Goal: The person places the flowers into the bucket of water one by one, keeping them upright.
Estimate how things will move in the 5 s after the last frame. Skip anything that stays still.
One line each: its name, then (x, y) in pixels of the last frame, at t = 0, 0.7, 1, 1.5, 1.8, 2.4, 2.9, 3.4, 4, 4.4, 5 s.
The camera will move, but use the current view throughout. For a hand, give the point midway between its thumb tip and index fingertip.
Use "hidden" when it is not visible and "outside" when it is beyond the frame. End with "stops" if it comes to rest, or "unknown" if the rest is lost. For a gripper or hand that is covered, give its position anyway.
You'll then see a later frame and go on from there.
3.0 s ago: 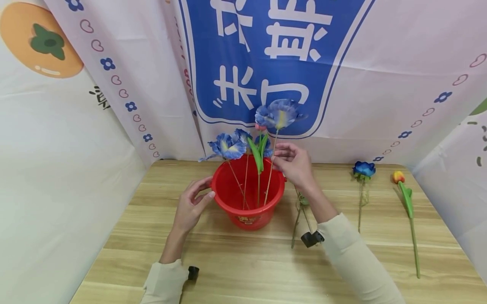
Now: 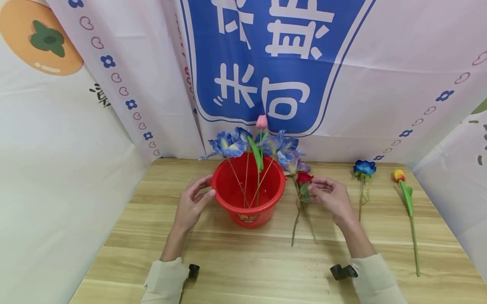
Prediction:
red rose: (301, 204) (303, 204) (303, 204) (308, 202) (310, 201) (313, 195) (321, 178) (316, 156) (284, 142) (264, 146) (246, 156)
right hand: (303, 184) (300, 198) (300, 201) (305, 198) (303, 201) (307, 195) (316, 179) (309, 158) (278, 145) (259, 150) (240, 159)

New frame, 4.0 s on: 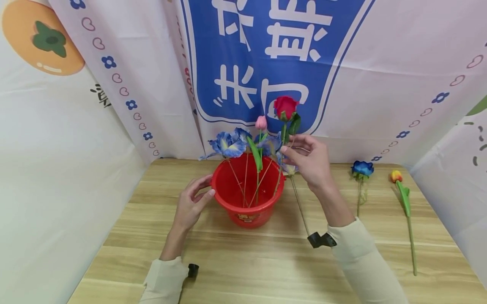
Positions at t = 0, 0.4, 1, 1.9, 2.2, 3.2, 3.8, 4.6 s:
red rose: (283, 142) (264, 146) (245, 156) (230, 162) (228, 167) (229, 163) (245, 149) (241, 158)
right hand: (278, 145) (258, 150) (240, 159) (225, 168) (223, 174) (224, 170) (239, 154) (236, 163)

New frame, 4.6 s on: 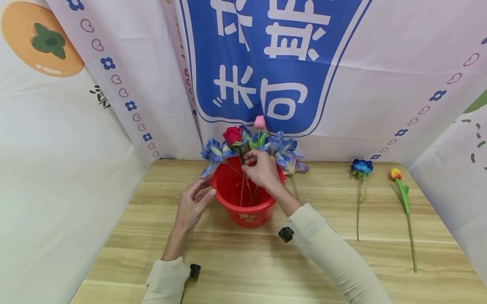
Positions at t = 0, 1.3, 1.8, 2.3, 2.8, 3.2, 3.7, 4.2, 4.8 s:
red rose: (240, 158) (242, 174) stops
right hand: (236, 163) (263, 164) (314, 165) (339, 175) (352, 182) (353, 184) (358, 189) (357, 189) (353, 179)

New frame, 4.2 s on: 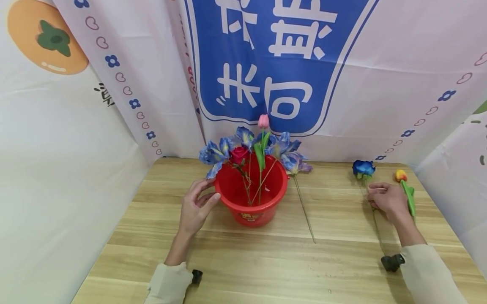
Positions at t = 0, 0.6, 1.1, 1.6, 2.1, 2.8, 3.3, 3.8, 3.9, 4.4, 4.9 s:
dark blue rose: (368, 191) (367, 182) (355, 167) (337, 150) (313, 137) (272, 125) (250, 134) (241, 148) (241, 150) (237, 156) (233, 159)
right hand: (361, 190) (357, 180) (345, 166) (324, 152) (301, 142) (264, 129) (242, 137) (234, 152) (233, 154) (231, 162) (237, 166)

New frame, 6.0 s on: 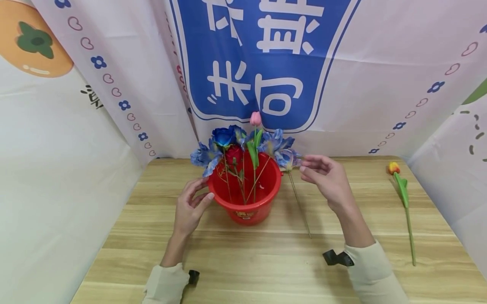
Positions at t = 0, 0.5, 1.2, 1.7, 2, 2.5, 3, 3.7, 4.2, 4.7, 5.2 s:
purple iris flower: (293, 184) (293, 184) (293, 184) (293, 184) (293, 184) (291, 184) (304, 179) (325, 152) (304, 122) (283, 111) (263, 116)
right hand: (295, 164) (303, 172) (297, 175) (291, 181) (287, 186) (286, 188) (300, 183) (316, 164) (293, 141) (273, 130) (255, 132)

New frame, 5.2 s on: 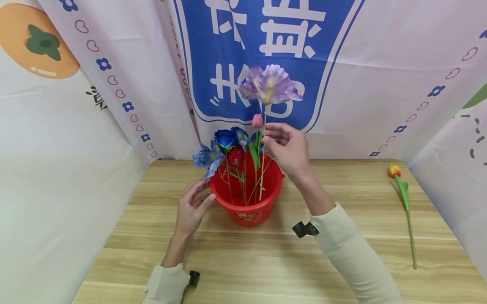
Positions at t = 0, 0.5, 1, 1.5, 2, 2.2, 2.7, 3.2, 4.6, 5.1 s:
purple iris flower: (266, 117) (254, 130) (254, 139) (253, 142) (254, 148) stops
right hand: (257, 133) (248, 143) (247, 152) (247, 155) (254, 160) (262, 161) (295, 164) (328, 173) unknown

